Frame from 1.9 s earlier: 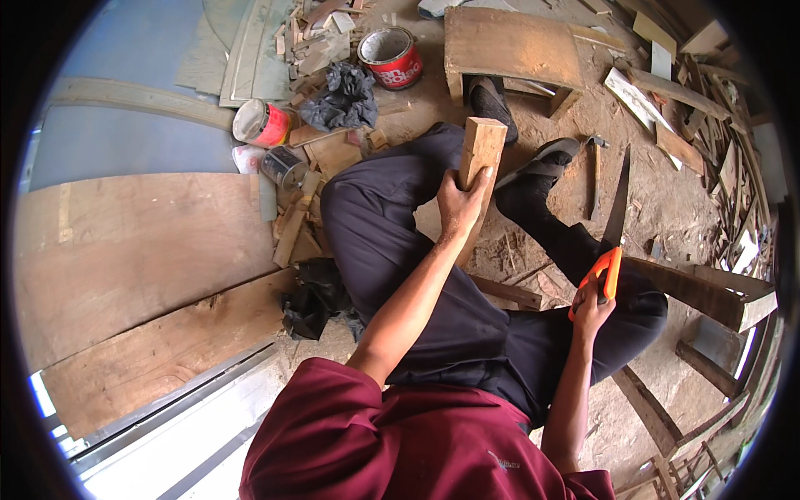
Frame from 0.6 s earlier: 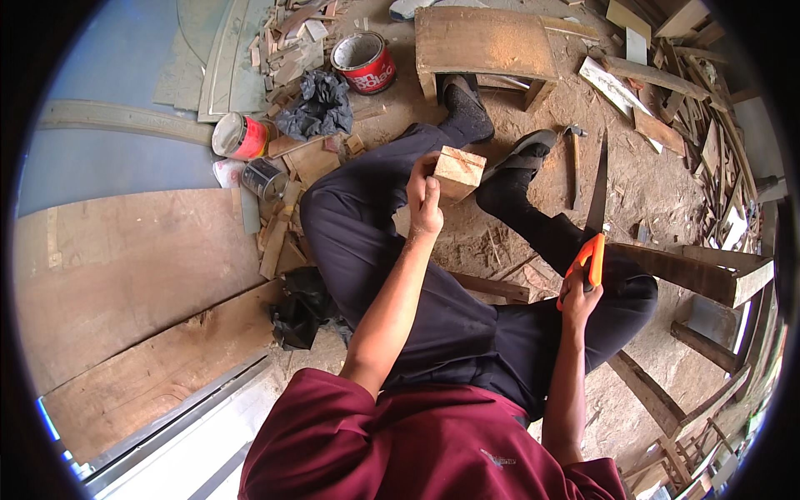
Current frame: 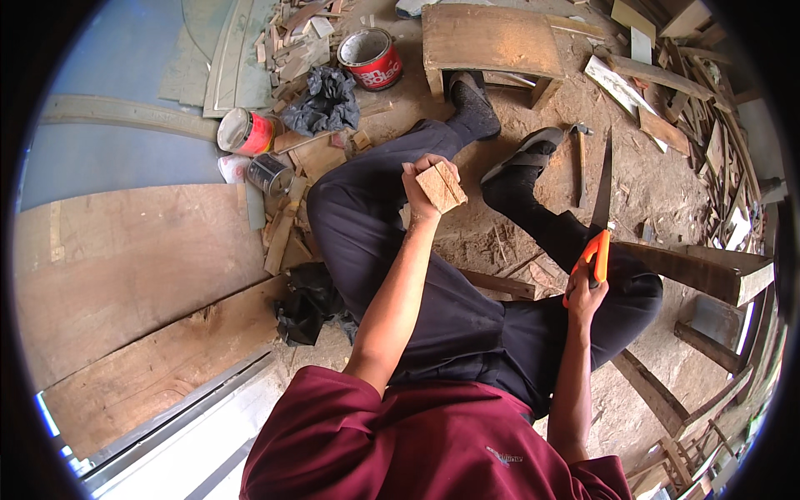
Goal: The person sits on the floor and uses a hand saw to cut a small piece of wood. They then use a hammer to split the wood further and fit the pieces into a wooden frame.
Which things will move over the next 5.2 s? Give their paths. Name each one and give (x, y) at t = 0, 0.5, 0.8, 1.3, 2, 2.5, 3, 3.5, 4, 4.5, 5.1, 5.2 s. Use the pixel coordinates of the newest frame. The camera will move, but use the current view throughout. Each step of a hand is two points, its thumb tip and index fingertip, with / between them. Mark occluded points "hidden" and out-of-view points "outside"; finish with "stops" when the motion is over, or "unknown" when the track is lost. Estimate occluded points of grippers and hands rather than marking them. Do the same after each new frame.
long wooden block: (441, 190) (446, 168) (455, 182) (471, 177) (457, 122) (528, 58) (526, 55) (518, 64) (486, 58) (534, 79) (528, 70) (528, 67)
hand saw with orange handle: (600, 222) (595, 221) (541, 236) (529, 246) (639, 265) (715, 280) (680, 218) (675, 198) (670, 219) (667, 205) (637, 149) (627, 138)
left hand: (395, 163)/(439, 170) (417, 113)/(447, 126) (429, 112)/(456, 124) (449, 112)/(478, 131) (382, 28)/(476, 75) outside/(515, 24) (506, 13)/(528, 27) (496, 16)/(521, 29) (458, 2)/(482, 14) (518, 41)/(538, 52) (515, 23)/(533, 42) (513, 23)/(528, 42)
right hand: (584, 259)/(579, 273) (573, 260)/(571, 273) (529, 265)/(531, 270) (516, 275)/(519, 269) (606, 366)/(597, 325) (656, 414)/(654, 349) (665, 307)/(647, 282) (670, 273)/(656, 258) (668, 279)/(651, 274) (661, 276)/(645, 272) (639, 244)/(629, 243) (630, 236)/(624, 232)

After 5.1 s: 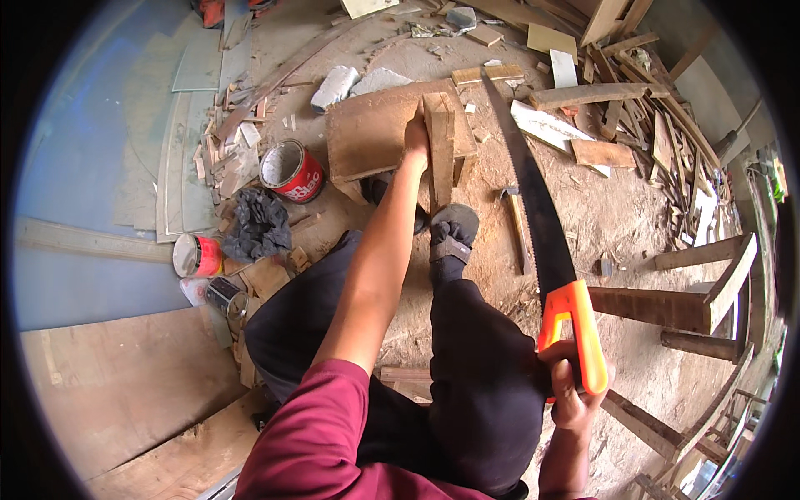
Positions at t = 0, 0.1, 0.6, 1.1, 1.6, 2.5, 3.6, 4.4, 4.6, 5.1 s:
long wooden block: (441, 150) (441, 147) (442, 154) (445, 149) (457, 168) (459, 167) (449, 183) (445, 176) (447, 168) (439, 175)
hand saw with orange handle: (548, 244) (531, 237) (501, 241) (517, 222) (497, 177) (467, 128) (465, 121) (453, 108) (490, 224) (457, 106)
left hand: (417, 102)/(442, 114) (415, 103)/(437, 116) (444, 106)/(433, 92) (431, 88)/(417, 90) (422, 89)/(422, 89) (414, 87)/(430, 96) (422, 88)/(431, 92) (414, 87)/(423, 91) stops
right hand: (553, 360)/(547, 353) (540, 355)/(536, 347) (517, 349)/(509, 351) (563, 290)/(550, 273) (516, 178)/(517, 216) (473, 154)/(477, 176) (462, 145)/(465, 160) (454, 132)/(457, 147) (505, 273)/(499, 236) (459, 142)/(469, 133)

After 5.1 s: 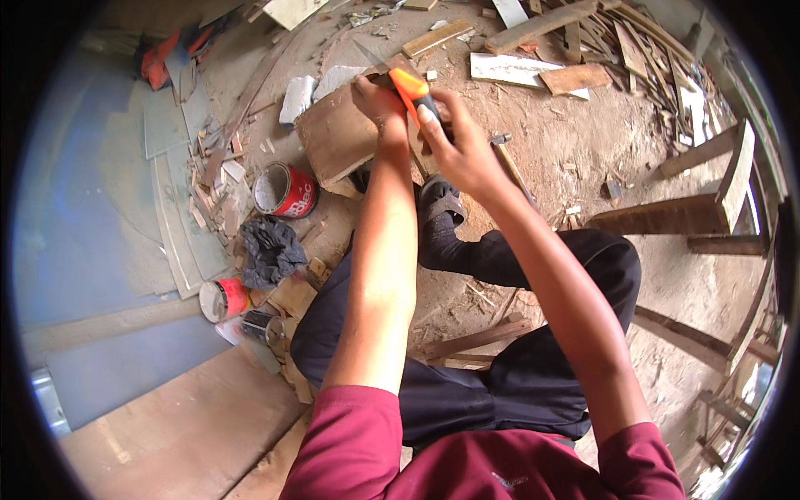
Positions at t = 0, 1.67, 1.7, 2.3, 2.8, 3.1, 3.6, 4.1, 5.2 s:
long wooden block: (416, 150) hidden hidden (431, 140) (410, 142) (399, 143) (407, 138) (397, 113) hidden
hand saw with orange handle: (400, 82) (418, 90) (407, 77) (401, 67) (404, 85) (428, 157) (416, 121) (405, 91) (443, 129)
left hand: (355, 77)/(372, 76) (370, 79)/(384, 83) (370, 76)/(385, 80) (372, 75)/(385, 74) (377, 82)/(369, 86) (363, 83)/(357, 88) (353, 84)/(349, 93) (386, 80)/(381, 92) (385, 76)/(387, 78)
right hand: (414, 115)/(422, 103) (462, 127)/(468, 131) (441, 108)/(452, 114) (421, 102)/(433, 111) (421, 129)/(428, 125) (447, 231)/(454, 201) (426, 195)/(433, 168) (420, 147)/(428, 143) (482, 161)/(482, 165)

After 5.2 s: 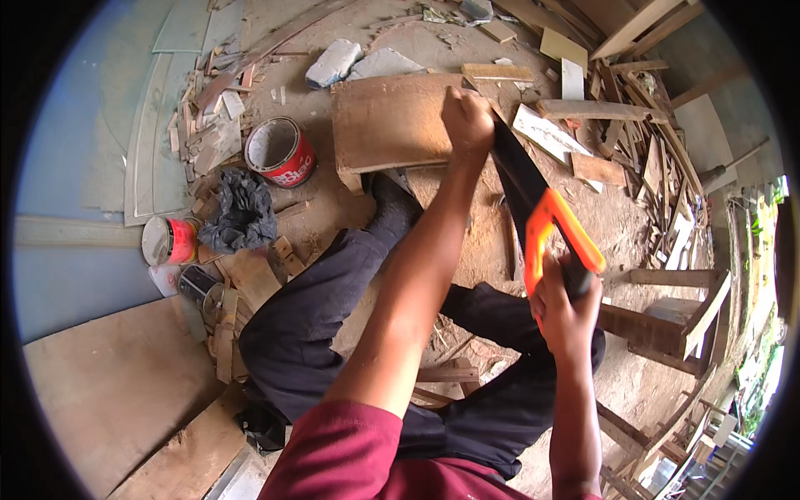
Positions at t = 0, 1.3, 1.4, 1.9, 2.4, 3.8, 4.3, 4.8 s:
long wooden block: hidden (460, 237) (472, 249) (434, 310) (470, 328) (428, 335) (430, 333) (407, 362)
hand saw with orange handle: (528, 194) (569, 289) (577, 304) (555, 303) (552, 298) (546, 297) stops
left hand: (472, 97)/(471, 99) (466, 249)/(453, 216) (475, 268)/(465, 235) (454, 357)/(470, 362) (479, 380)/(492, 401) (433, 306)/(414, 258) (432, 316)/(423, 260) (361, 323)/(439, 306)
right hand: (549, 243)/(545, 246) (538, 373)/(534, 380) (549, 377)/(546, 383) (540, 355)/(537, 366) (537, 350)/(533, 360) (533, 349)/(530, 358) stops

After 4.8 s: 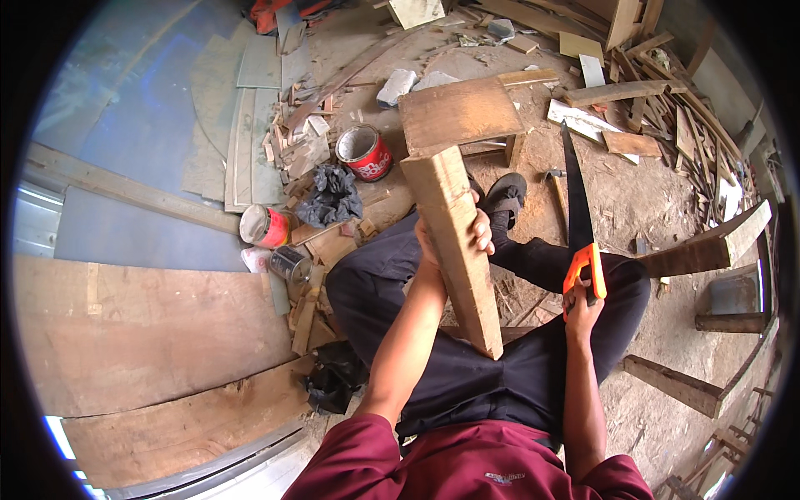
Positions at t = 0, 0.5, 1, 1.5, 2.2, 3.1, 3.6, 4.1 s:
long wooden block: (456, 244) (452, 252) (504, 265) (551, 290) (584, 328) (489, 154) (481, 125) (469, 122)
hand saw with orange handle: (580, 225) (578, 226) (566, 191) (535, 169) (556, 198) (683, 188) (610, 194) (560, 160)
left hand: (420, 208)/(473, 193) (424, 215)/(459, 213) (477, 214)/(523, 228) (541, 262)/(549, 263) (565, 344)/(552, 317) (503, 121)/(487, 99) (501, 111)/(502, 101) (511, 113)/(501, 111)
right hand: (579, 279)/(578, 290) (578, 279)/(578, 287) (573, 235)/(562, 240) (614, 239)/(583, 217) (635, 307)/(585, 259) (670, 204)/(654, 210) (612, 252)/(610, 257) (564, 201)/(569, 211)

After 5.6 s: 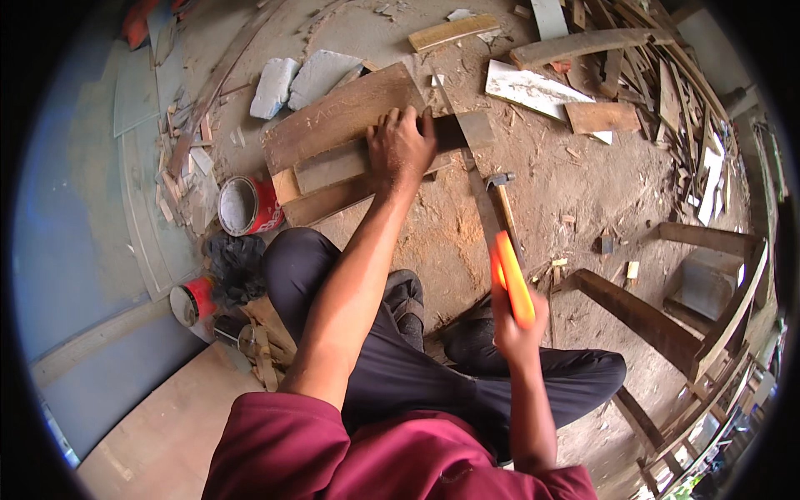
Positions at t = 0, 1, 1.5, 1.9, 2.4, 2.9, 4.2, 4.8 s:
long wooden block: (369, 156) (363, 155) (357, 143) (365, 143) (358, 143) (360, 142) (392, 157) (592, 339)
hand saw with orange handle: (490, 225) (476, 171) (465, 167) (476, 195) (483, 172) (472, 154) (533, 221) (609, 307)
left hand: (425, 112)/(408, 118) (418, 104)/(403, 112) (412, 103)/(395, 114) (412, 105)/(394, 117) (413, 103)/(395, 115) (408, 102)/(392, 115) (454, 169)/(441, 129) (575, 331)/(625, 309)
right hand: (495, 282)/(497, 294) (475, 231)/(478, 242) (467, 246)/(467, 243) (471, 267)/(471, 257) (483, 242)/(483, 243) (464, 248)/(470, 212) (489, 263)/(513, 250) (631, 352)/(657, 318)

